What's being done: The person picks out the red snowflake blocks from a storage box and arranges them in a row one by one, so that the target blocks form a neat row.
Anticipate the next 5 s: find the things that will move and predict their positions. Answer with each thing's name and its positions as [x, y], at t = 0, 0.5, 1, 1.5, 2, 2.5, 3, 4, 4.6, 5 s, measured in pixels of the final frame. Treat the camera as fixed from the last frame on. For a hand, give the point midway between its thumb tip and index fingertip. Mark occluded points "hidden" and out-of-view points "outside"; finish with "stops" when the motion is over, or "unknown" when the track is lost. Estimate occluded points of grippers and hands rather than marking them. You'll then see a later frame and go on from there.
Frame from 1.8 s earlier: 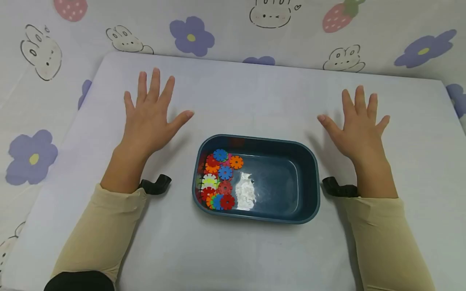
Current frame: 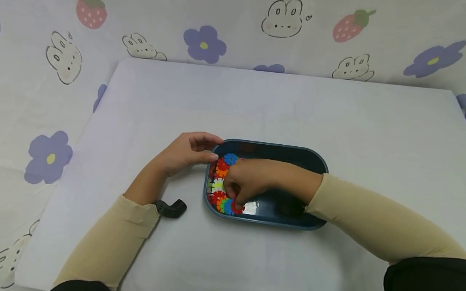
red snowflake block: [237, 208] [233, 191] [245, 152] [299, 93] [335, 91] [325, 94] [317, 99] stops
right hand: [239, 199] [238, 186] [245, 151] [295, 99] [327, 95] [318, 96] [311, 101] [311, 102] [312, 85] [279, 88]

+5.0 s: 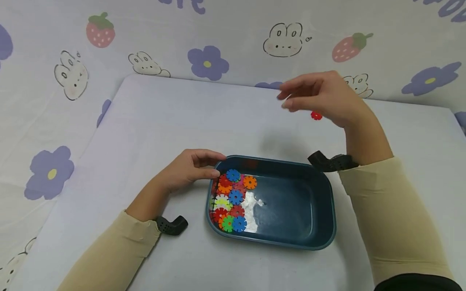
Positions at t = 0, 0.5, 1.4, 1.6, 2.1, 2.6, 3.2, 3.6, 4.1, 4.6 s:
red snowflake block: [225, 180] [225, 180] hidden hidden [231, 181] [241, 149] [306, 89] [333, 104] [333, 115] [331, 117]
right hand: [281, 104] [235, 181] [229, 184] [229, 184] [230, 183] [243, 150] [299, 95] [325, 106] [324, 117] [324, 118]

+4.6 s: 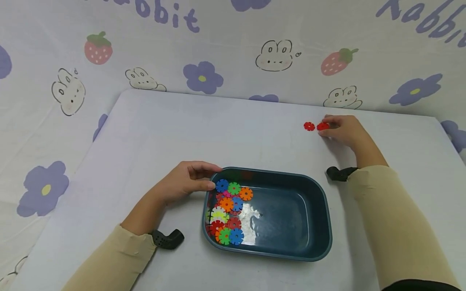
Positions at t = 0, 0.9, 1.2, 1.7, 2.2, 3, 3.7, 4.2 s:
red snowflake block: [233, 224] [233, 224] [233, 224] [233, 224] [233, 224] [230, 223] [230, 218] [228, 202]
right hand: [317, 127] [316, 129] [315, 129] [305, 110] [247, 156] [235, 219] [236, 213] [229, 200]

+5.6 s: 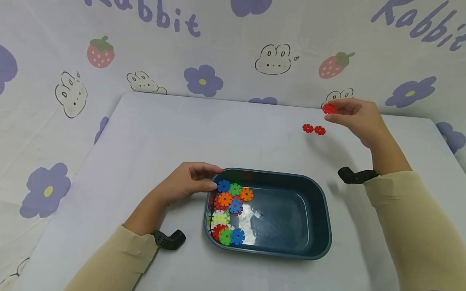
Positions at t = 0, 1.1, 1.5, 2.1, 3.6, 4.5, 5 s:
red snowflake block: [330, 109] [332, 129] stops
red snowflake block: [218, 204] [218, 204] [218, 204] [218, 204] [218, 204] [224, 203] [229, 195]
right hand: [321, 113] [325, 130] [326, 131] [326, 131] [248, 165] [228, 201] [225, 202]

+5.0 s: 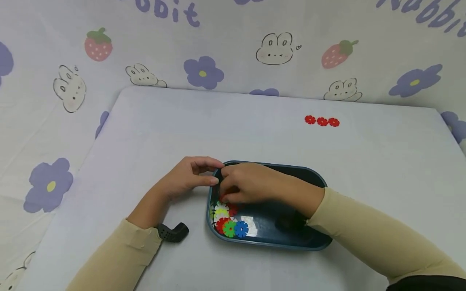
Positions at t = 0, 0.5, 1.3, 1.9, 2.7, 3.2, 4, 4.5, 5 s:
red snowflake block: [231, 188] [237, 180] [323, 104] [349, 118] [344, 121] stops
right hand: [228, 195] [236, 179] [316, 109] [340, 119] [338, 122] [338, 123] [291, 112] [240, 185] [234, 204]

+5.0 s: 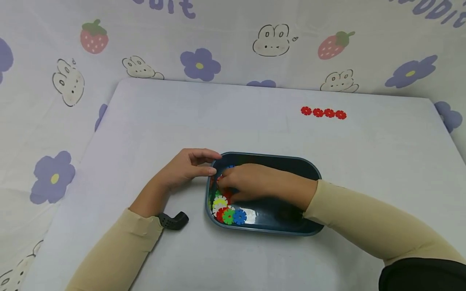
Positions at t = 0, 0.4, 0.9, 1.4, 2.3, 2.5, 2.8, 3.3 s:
red snowflake block: [227, 194] [226, 192] [225, 193] [225, 191] [279, 130] [312, 109] [350, 98] [358, 110]
right hand: [231, 195] [231, 192] [229, 193] [225, 192] [275, 132] [304, 114] [337, 101] [346, 110]

